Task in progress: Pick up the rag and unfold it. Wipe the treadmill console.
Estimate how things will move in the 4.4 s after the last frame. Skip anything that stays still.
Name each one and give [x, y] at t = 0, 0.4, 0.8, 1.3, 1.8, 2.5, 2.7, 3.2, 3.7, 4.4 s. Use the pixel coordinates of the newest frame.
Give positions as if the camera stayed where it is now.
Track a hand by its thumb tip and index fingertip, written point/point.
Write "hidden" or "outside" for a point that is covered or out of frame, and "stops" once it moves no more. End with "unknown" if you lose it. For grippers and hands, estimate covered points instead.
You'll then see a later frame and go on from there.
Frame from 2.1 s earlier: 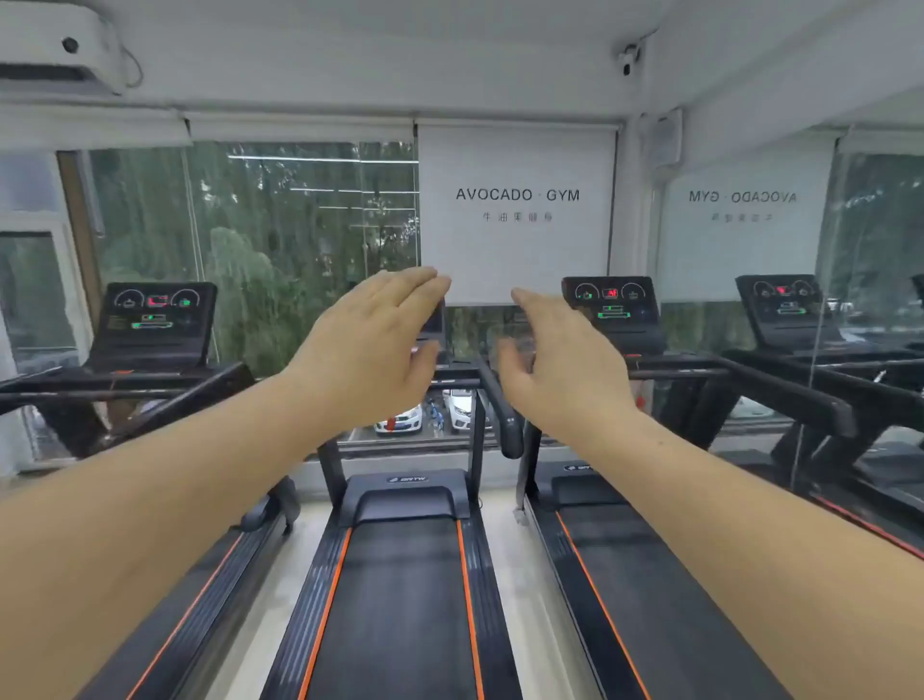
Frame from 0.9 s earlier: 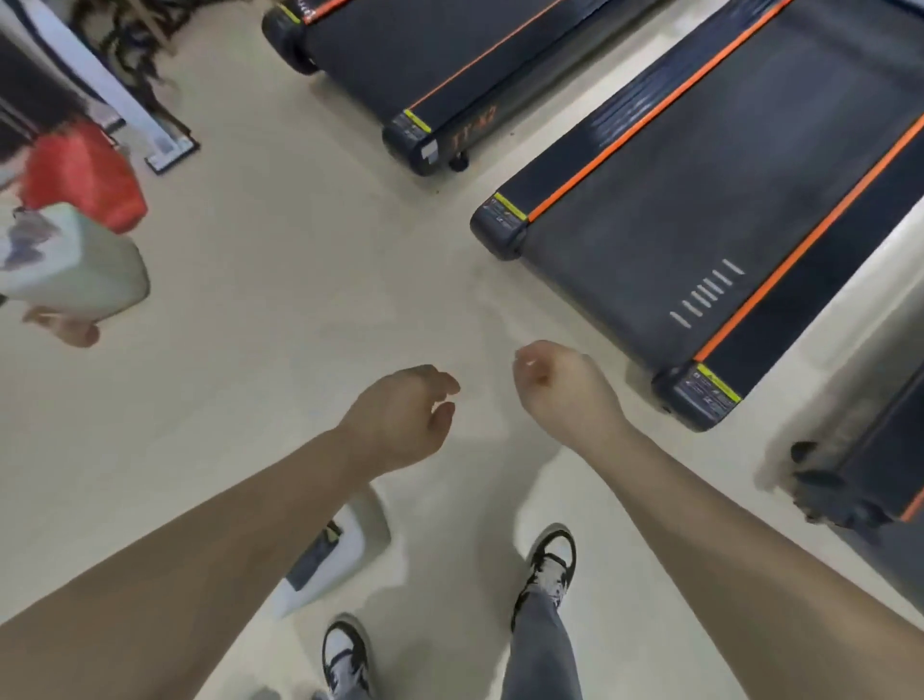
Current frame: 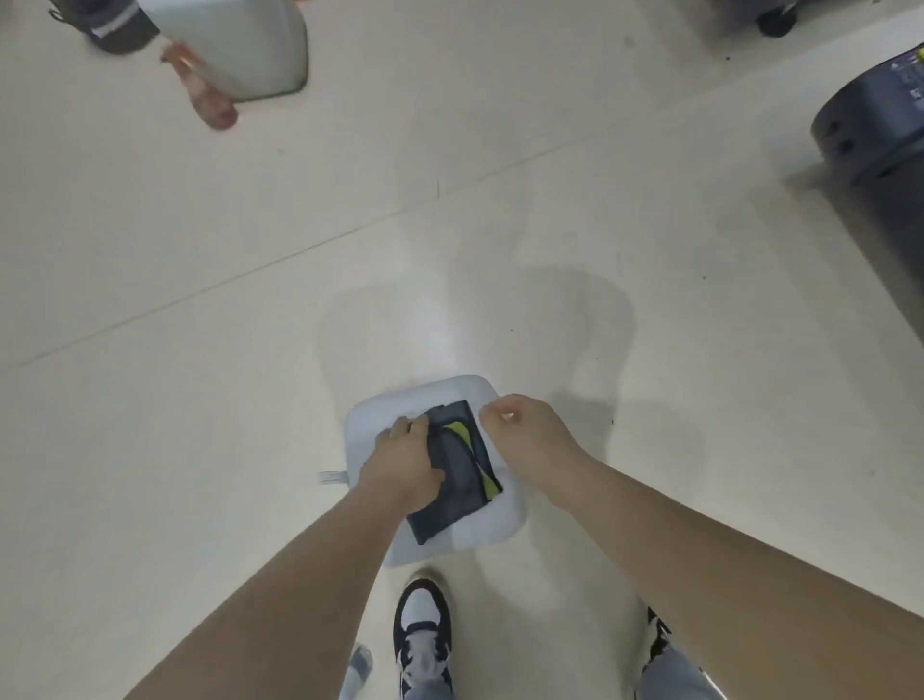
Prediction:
gray and green rag: [453, 471] [523, 428] hidden hidden hidden hidden hidden hidden hidden hidden
left hand: [440, 469]/[424, 417] [519, 450]/[504, 442] unknown
right hand: [486, 405]/[480, 412] [549, 395]/[541, 400] unknown

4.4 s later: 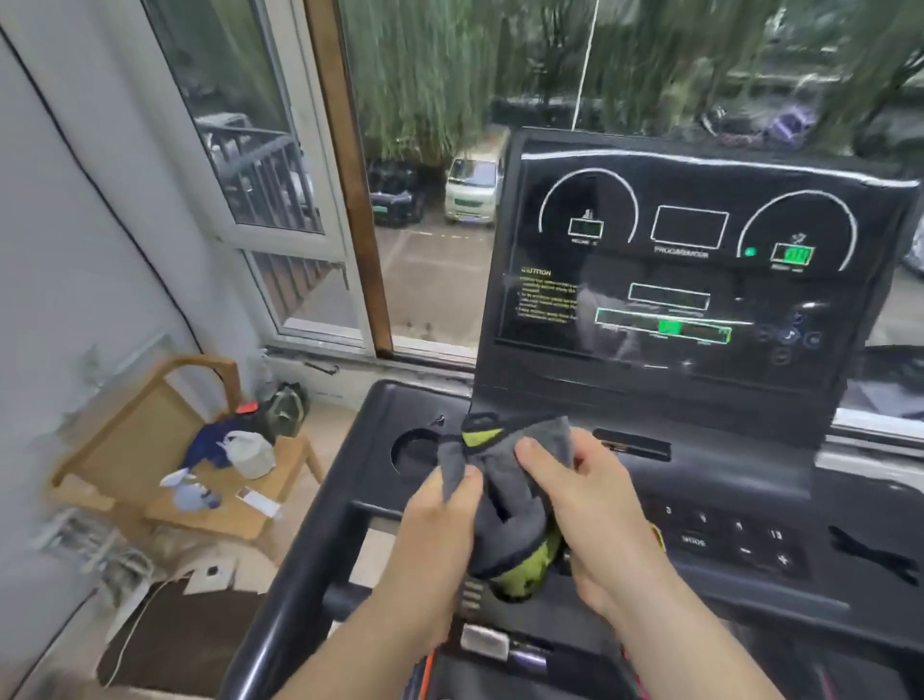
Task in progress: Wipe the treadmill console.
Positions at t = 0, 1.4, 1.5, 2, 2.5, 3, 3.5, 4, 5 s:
gray and green rag: [505, 502] [436, 428] [430, 411] [427, 397] [408, 386] [392, 386] [424, 443] [416, 440] [416, 448]
left hand: [479, 461]/[495, 453] [429, 484]/[443, 440] [419, 456]/[438, 412] [411, 420]/[425, 402] [400, 414]/[410, 395] [384, 429]/[385, 407] [413, 480]/[411, 462] [434, 420]/[436, 438] [427, 448]/[435, 446]
right hand: [520, 447]/[515, 444] [453, 472]/[465, 400] [451, 472]/[463, 402] [450, 473]/[465, 407] [451, 471]/[466, 398] [451, 463]/[465, 387] [452, 471]/[457, 402] [464, 466]/[459, 401] [454, 474]/[462, 404]

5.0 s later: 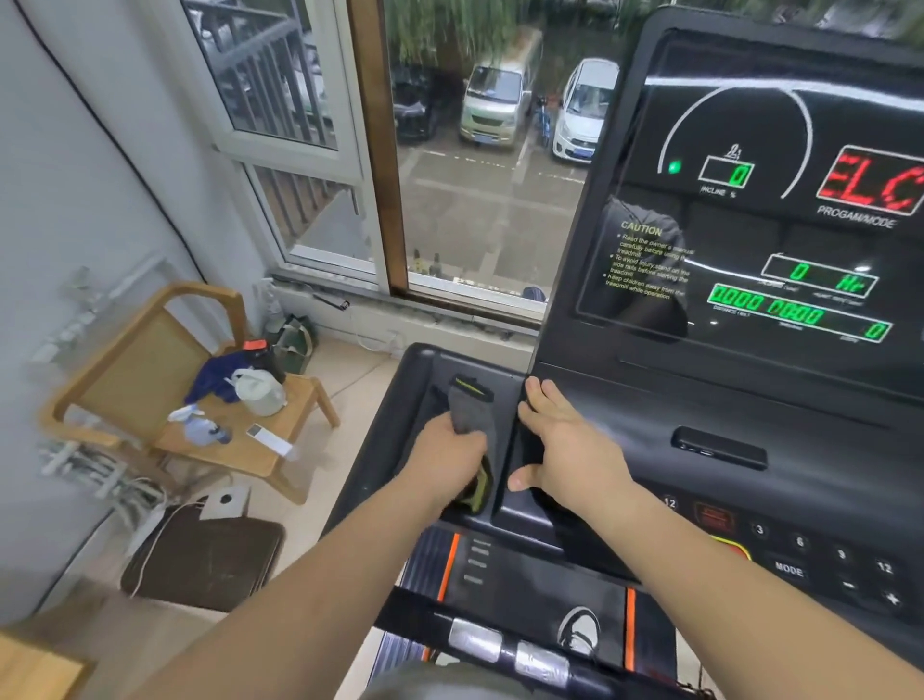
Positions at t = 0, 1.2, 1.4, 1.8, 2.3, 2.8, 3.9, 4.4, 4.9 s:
gray and green rag: [465, 440] [406, 390] [456, 410] [488, 368] [491, 379] [482, 414] [369, 384] [429, 363] [422, 352]
left hand: [478, 442]/[487, 439] [399, 422]/[389, 405] [473, 483]/[470, 432] [507, 398]/[511, 361] [489, 440]/[501, 414] [484, 463]/[493, 430] [401, 408]/[385, 401] [435, 391]/[427, 337] [428, 369]/[415, 324]
right hand: [510, 474]/[520, 389] [499, 477]/[519, 367] [503, 476]/[529, 346] [502, 477]/[550, 356] [501, 471]/[550, 355] [508, 475]/[547, 358] [487, 498]/[478, 359] [490, 501]/[465, 371] [484, 499]/[464, 371]

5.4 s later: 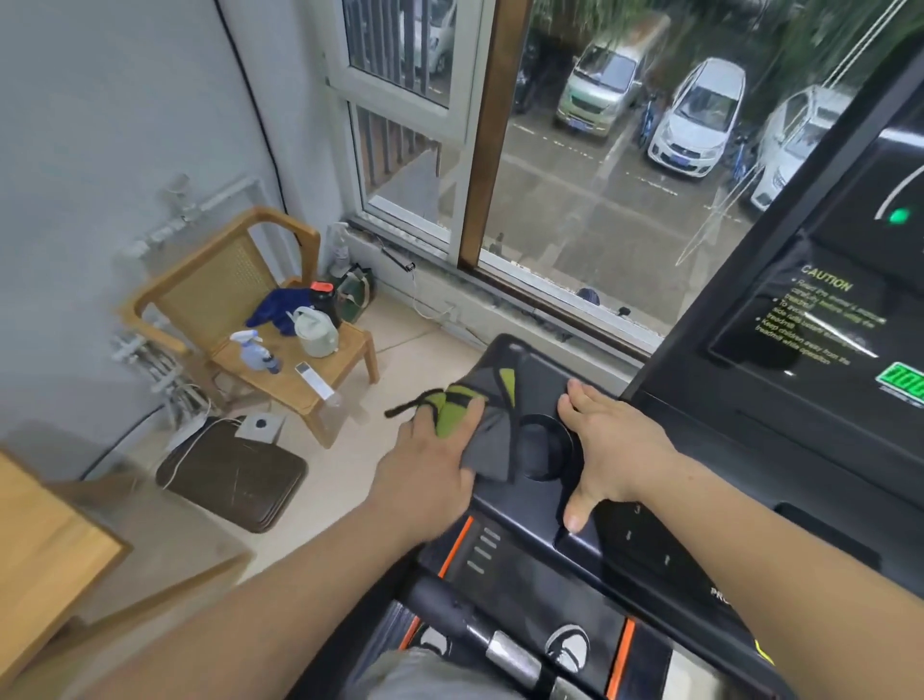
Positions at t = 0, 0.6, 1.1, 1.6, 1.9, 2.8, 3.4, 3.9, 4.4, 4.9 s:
gray and green rag: [471, 421] [550, 448] [565, 453] [411, 478] [416, 516] [488, 406] [564, 377] [561, 407] [557, 486] [510, 489]
left hand: [465, 461]/[477, 393] [573, 472]/[548, 471] [586, 479]/[568, 483] [420, 544]/[404, 496] [418, 568]/[410, 486] [492, 454]/[490, 389] [574, 435]/[594, 387] [558, 460]/[567, 435] [542, 524]/[545, 501] [500, 548]/[514, 510]
right hand: [556, 529]/[556, 386] [561, 527]/[591, 400] [566, 527]/[593, 392] [526, 559]/[533, 408] [510, 541]/[518, 397] [570, 533]/[557, 413] [631, 528]/[612, 407] [613, 525]/[615, 430] [580, 570]/[595, 444] [564, 573]/[569, 493]

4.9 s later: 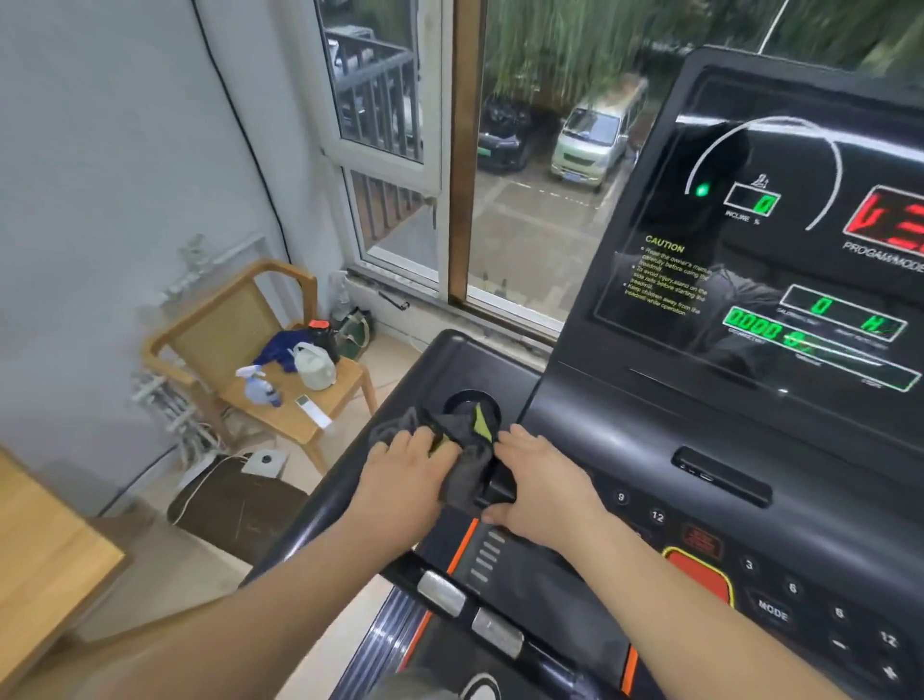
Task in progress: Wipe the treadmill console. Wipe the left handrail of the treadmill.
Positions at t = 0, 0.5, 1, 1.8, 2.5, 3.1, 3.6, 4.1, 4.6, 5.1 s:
gray and green rag: [440, 447] [320, 499] [366, 452] [431, 433] [328, 501] [342, 476] [315, 503] [266, 565] [260, 579] [295, 540]
left hand: [432, 498]/[445, 465] [318, 553]/[321, 501] [372, 492]/[373, 422] [453, 484]/[478, 437] [328, 570]/[339, 491] [357, 511]/[350, 454] [322, 557]/[326, 496] [272, 632]/[288, 601] [263, 630]/[255, 542] [287, 549]/[274, 510]
right hand: [480, 509]/[489, 447] [430, 474]/[427, 459] [428, 476]/[419, 435] [503, 478]/[484, 445] [393, 490]/[394, 454] [411, 476]/[393, 442] [413, 479]/[395, 443] [371, 501]/[365, 453] [331, 515]/[351, 472] [346, 523]/[346, 475]

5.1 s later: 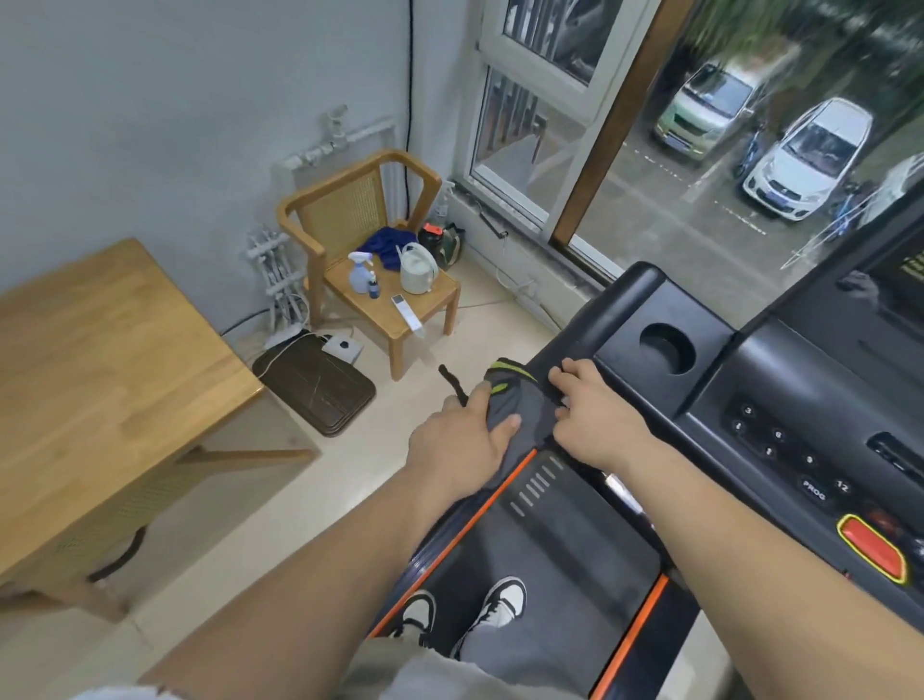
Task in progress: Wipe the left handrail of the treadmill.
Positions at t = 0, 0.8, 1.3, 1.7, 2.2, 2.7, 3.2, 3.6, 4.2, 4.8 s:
gray and green rag: [508, 411] [444, 470] [418, 497] [440, 481] [438, 481] [312, 612] [269, 654] [271, 638] [218, 668] [214, 664]
left hand: [510, 416]/[483, 381] [443, 528]/[426, 463] [417, 561]/[404, 483] [438, 517]/[417, 464] [418, 465]/[394, 462] [297, 675]/[297, 584] outside/[252, 633] [248, 693]/[254, 621] outside/[229, 641] [188, 696]/[223, 639]
right hand: [561, 409]/[553, 369] [501, 469]/[503, 388] [498, 472]/[502, 390] [497, 469]/[504, 385] [492, 502]/[478, 458] [408, 575]/[386, 521] [351, 635]/[371, 520] [355, 622]/[372, 550] [344, 634]/[367, 542] [345, 631]/[367, 531]

